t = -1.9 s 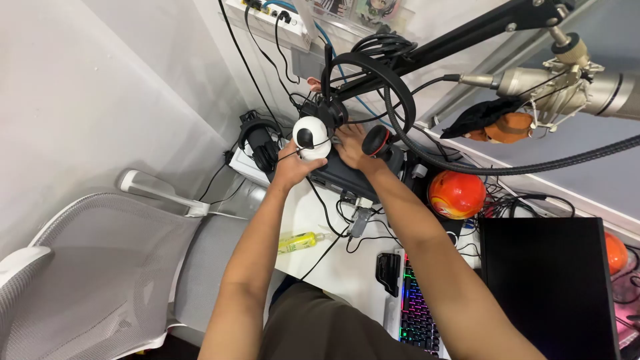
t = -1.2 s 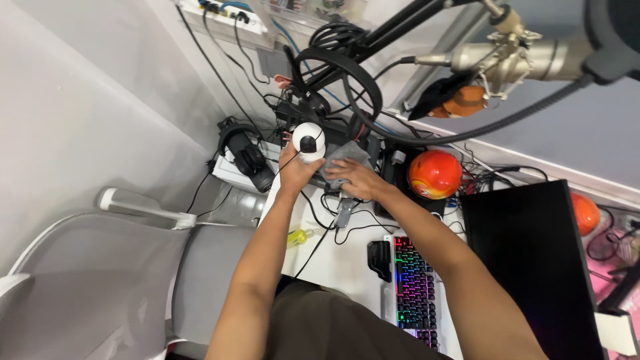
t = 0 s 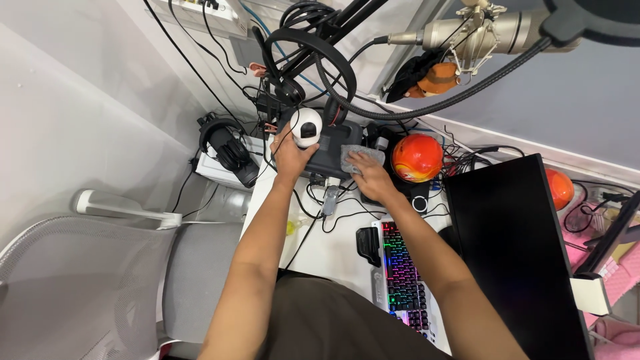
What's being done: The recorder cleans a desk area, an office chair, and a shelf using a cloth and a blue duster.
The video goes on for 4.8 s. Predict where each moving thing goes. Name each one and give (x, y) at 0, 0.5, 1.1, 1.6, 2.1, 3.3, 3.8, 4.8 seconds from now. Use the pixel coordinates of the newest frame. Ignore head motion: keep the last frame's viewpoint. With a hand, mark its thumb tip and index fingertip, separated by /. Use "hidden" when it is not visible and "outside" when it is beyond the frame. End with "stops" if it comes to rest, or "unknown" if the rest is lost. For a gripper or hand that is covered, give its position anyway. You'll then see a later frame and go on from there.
white round security camera: (306, 127) (308, 128) (311, 129) (307, 123) (309, 123) (306, 106) stops
gray cleaning cloth: (362, 158) (358, 159) (343, 159) (339, 162) (346, 161) (291, 139) (295, 145) (357, 126)
left hand: (317, 148)/(296, 121) (319, 149)/(296, 122) (307, 159)/(287, 133) (316, 142)/(299, 115) (309, 143)/(285, 115) (264, 135)/(263, 129) (267, 136)/(263, 130) (270, 137)/(276, 131)
right hand: (354, 176)/(347, 159) (349, 177)/(342, 161) (338, 178)/(327, 166) (332, 183)/(322, 170) (340, 180)/(330, 166) (278, 167)/(268, 149) (291, 175)/(276, 158) (355, 140)/(354, 121)

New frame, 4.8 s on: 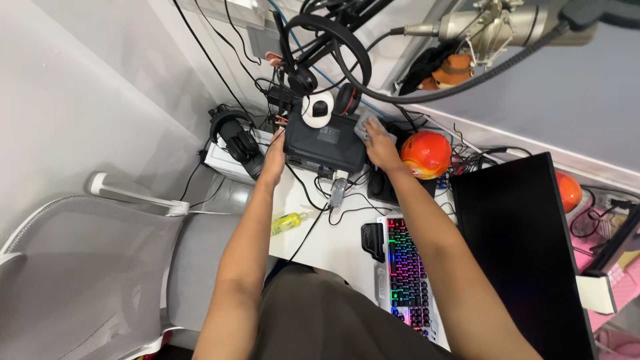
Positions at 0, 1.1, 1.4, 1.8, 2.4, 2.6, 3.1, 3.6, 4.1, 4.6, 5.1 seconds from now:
gray cleaning cloth: (367, 127) (306, 134) (304, 147) (345, 155) (364, 145) (369, 125) (376, 167) (366, 208) (364, 171) (361, 122) (357, 139)
left hand: (280, 135)/(286, 130) (268, 137)/(271, 132) (272, 138)/(275, 133) (279, 134)/(283, 131) (285, 133)/(286, 132) (287, 132)/(287, 132) (296, 149)/(288, 139) (332, 217)/(337, 209) (317, 174)/(317, 165) (301, 158)/(310, 142) (297, 159)/(310, 136)
right hand: (365, 141)/(364, 122) (281, 145)/(286, 127) (294, 171)/(286, 160) (347, 174)/(335, 166) (354, 159)/(353, 146) (360, 136)/(361, 122) (385, 159)/(379, 157) (389, 205)/(374, 195) (371, 165)/(368, 160) (361, 119)/(359, 117) (358, 137)/(358, 135)

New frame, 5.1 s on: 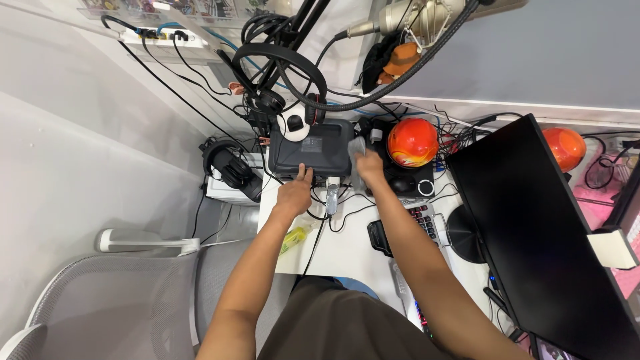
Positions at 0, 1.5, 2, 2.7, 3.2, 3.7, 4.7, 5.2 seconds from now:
gray cleaning cloth: (357, 155) (356, 130) (352, 133) (313, 177) (274, 178) (273, 151) (257, 188) (258, 190)
left hand: (301, 194)/(308, 167) (303, 193)/(314, 172) (308, 188)/(310, 166) (302, 183)/(307, 174) (278, 186)/(272, 175) (274, 161)/(275, 152) (261, 198)/(257, 188) (252, 200)/(255, 193)
right hand: (357, 153)/(357, 150) (355, 133)/(360, 127) (343, 142)/(341, 129) (320, 162)/(321, 153) (264, 154)/(257, 154) (291, 158)/(285, 153) (336, 178)/(329, 170) (359, 227)/(354, 218)

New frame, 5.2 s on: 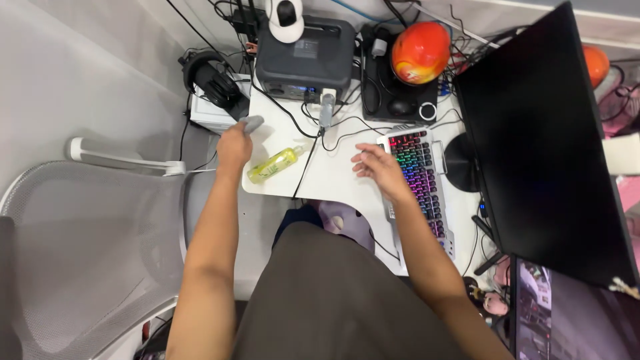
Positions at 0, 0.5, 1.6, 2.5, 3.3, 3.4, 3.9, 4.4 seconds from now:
gray cleaning cloth: (251, 124) (343, 191) (353, 207) outside outside (475, 359) (463, 353) (466, 357)
yellow spray bottle: (275, 164) (275, 164) (358, 208) (506, 340) (427, 359) outside outside outside
left hand: (246, 135)/(248, 128) (307, 181)/(306, 167) (341, 215)/(341, 177) (444, 310)/(448, 296) (383, 334)/(389, 328) (379, 339)/(386, 333) outside/(394, 355) outside
right hand: (362, 156)/(356, 148) (346, 191)/(343, 184) (357, 208)/(358, 196) outside outside outside/(479, 359) (443, 351)/(467, 353) (445, 355)/(466, 357)

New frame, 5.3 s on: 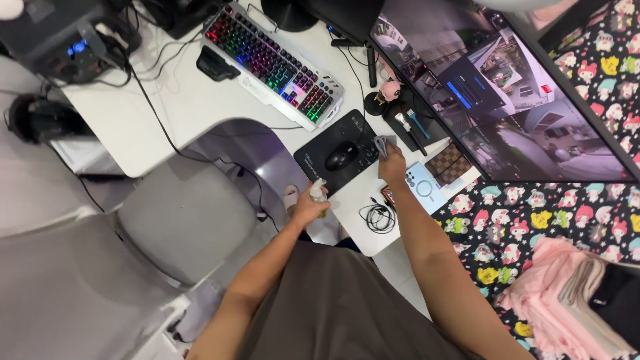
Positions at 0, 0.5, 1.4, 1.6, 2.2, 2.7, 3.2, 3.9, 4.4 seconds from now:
gray cleaning cloth: (384, 146) (388, 168) (256, 262) (257, 258) (225, 280) (220, 286) stops
yellow spray bottle: (319, 197) (337, 204) (256, 284) (264, 307) (247, 310) (227, 292) (222, 289) (214, 289) (214, 289)
left hand: (329, 204)/(326, 193) (353, 207)/(335, 193) (257, 290)/(243, 299) (260, 316)/(252, 324) (248, 330)/(248, 333) (230, 312)/(231, 308) (219, 306)/(227, 304) (225, 334)/(226, 333) outside
right hand: (380, 153)/(385, 139) (393, 165)/(389, 159) (254, 264)/(247, 261) (254, 261)/(249, 258) (220, 286)/(215, 283) (220, 278)/(212, 275) (217, 278)/(209, 274) (217, 294)/(218, 289) (235, 324)/(233, 324)

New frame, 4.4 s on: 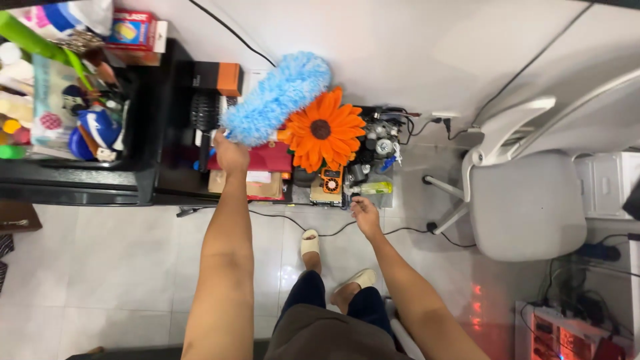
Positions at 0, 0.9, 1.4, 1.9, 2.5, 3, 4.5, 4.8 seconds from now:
fluffy blue duster: (272, 105) (264, 101) (287, 102) (252, 129) (237, 140) (360, 183) outside outside
gray and white mesh office chair: (525, 180) (525, 180) (525, 180) (525, 180) (525, 180) (525, 180) (536, 195) (545, 197)
left hand: (241, 143)/(223, 129) (240, 148)/(232, 140) (271, 153)/(267, 149) (229, 168)/(222, 157) (234, 166)/(227, 151) (349, 211)/(353, 204) outside outside
right hand: (352, 203)/(352, 199) (312, 202)/(309, 197) (274, 175)/(274, 165) (276, 197)/(278, 199) (280, 199)/(277, 202) (350, 249)/(343, 250) (537, 251)/(520, 247) (571, 246)/(552, 240)

